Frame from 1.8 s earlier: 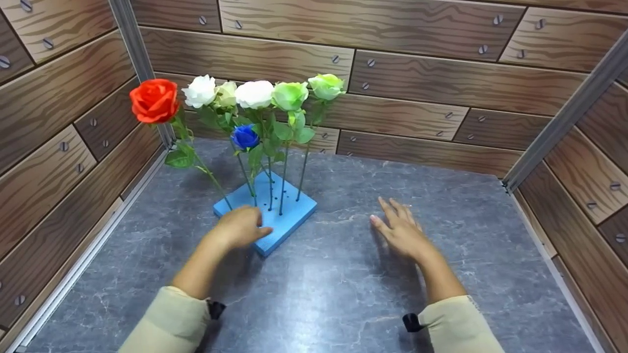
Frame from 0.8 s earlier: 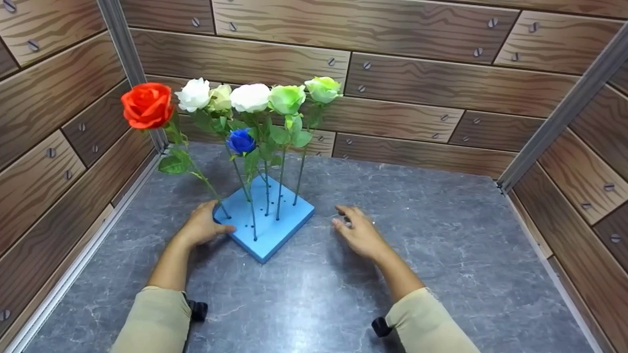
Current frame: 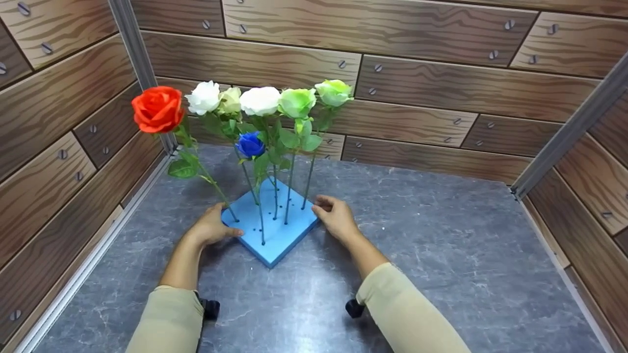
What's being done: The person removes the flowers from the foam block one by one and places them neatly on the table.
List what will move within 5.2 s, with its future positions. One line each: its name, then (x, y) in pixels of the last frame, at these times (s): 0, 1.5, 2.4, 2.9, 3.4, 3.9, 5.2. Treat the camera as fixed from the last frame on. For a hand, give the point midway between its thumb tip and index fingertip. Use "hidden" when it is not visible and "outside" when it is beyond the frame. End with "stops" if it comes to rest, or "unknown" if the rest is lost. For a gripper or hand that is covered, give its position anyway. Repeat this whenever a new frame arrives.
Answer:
light green rose with stem: (316, 147) (321, 146) (327, 147) (331, 139) (335, 138) (337, 144) (344, 159)
right hand: (324, 206) (313, 199) (315, 199) (318, 197) (324, 199) (330, 203) (341, 215)

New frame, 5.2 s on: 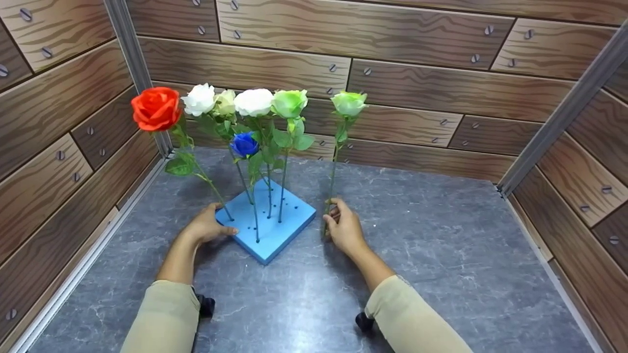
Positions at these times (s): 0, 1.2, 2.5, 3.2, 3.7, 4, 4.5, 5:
light green rose with stem: (336, 158) (329, 178) (327, 202) (322, 208) stops
right hand: (334, 213) (332, 227) (333, 239) (332, 243) (333, 244) (333, 245) (332, 241) (325, 232)

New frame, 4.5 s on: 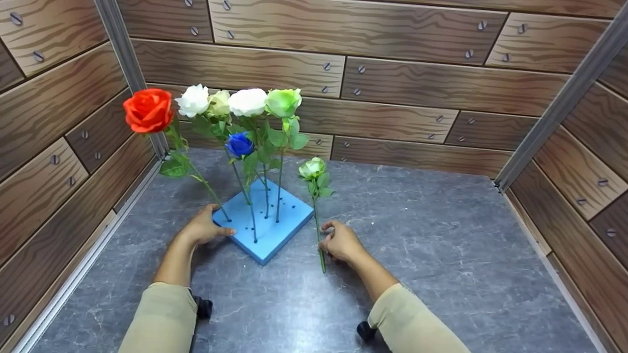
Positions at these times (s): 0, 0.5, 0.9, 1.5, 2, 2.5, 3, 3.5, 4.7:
right hand: (330, 240) (322, 231) (311, 223) (298, 212) (292, 210) (287, 210) stops

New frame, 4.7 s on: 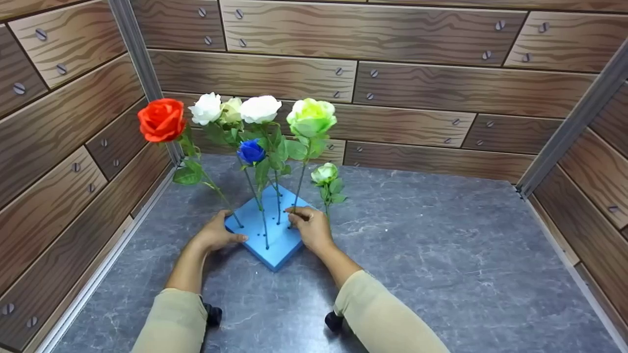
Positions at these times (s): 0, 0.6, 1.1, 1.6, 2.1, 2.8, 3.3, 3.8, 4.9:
light green rose with side bud: (304, 166) (308, 157) (315, 157) (322, 157) (330, 158) (337, 162) (343, 166) (351, 170) (359, 176)
right hand: (297, 217) (305, 214) (310, 214) (316, 214) (322, 215) (328, 218) (337, 220) (342, 222) (351, 230)

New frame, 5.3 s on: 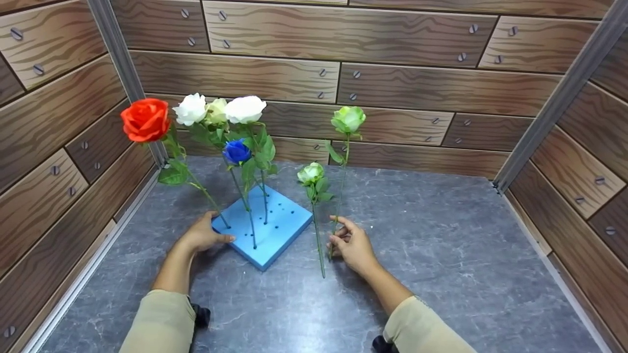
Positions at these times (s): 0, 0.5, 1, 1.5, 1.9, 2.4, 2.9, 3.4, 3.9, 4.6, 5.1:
light green rose with side bud: (343, 178) (344, 180) (344, 185) (346, 189) (346, 195) (346, 199) (347, 203) (347, 209) (345, 214) stops
right hand: (339, 231) (340, 232) (341, 235) (344, 238) (346, 241) (347, 245) (349, 249) (351, 251) (351, 253) stops

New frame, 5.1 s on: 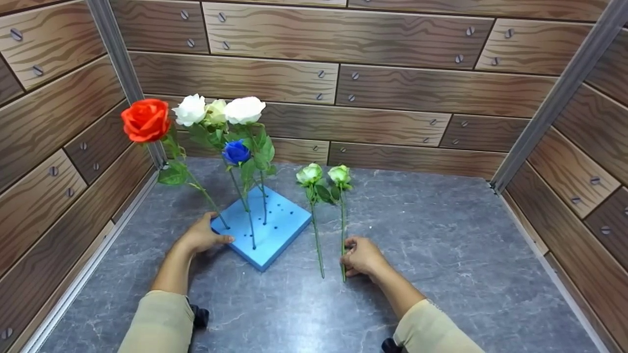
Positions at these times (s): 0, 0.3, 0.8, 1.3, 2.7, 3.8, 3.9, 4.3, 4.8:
right hand: (351, 257) (351, 257) (351, 256) (351, 253) (318, 242) (276, 238) (274, 239) (268, 238) (262, 239)

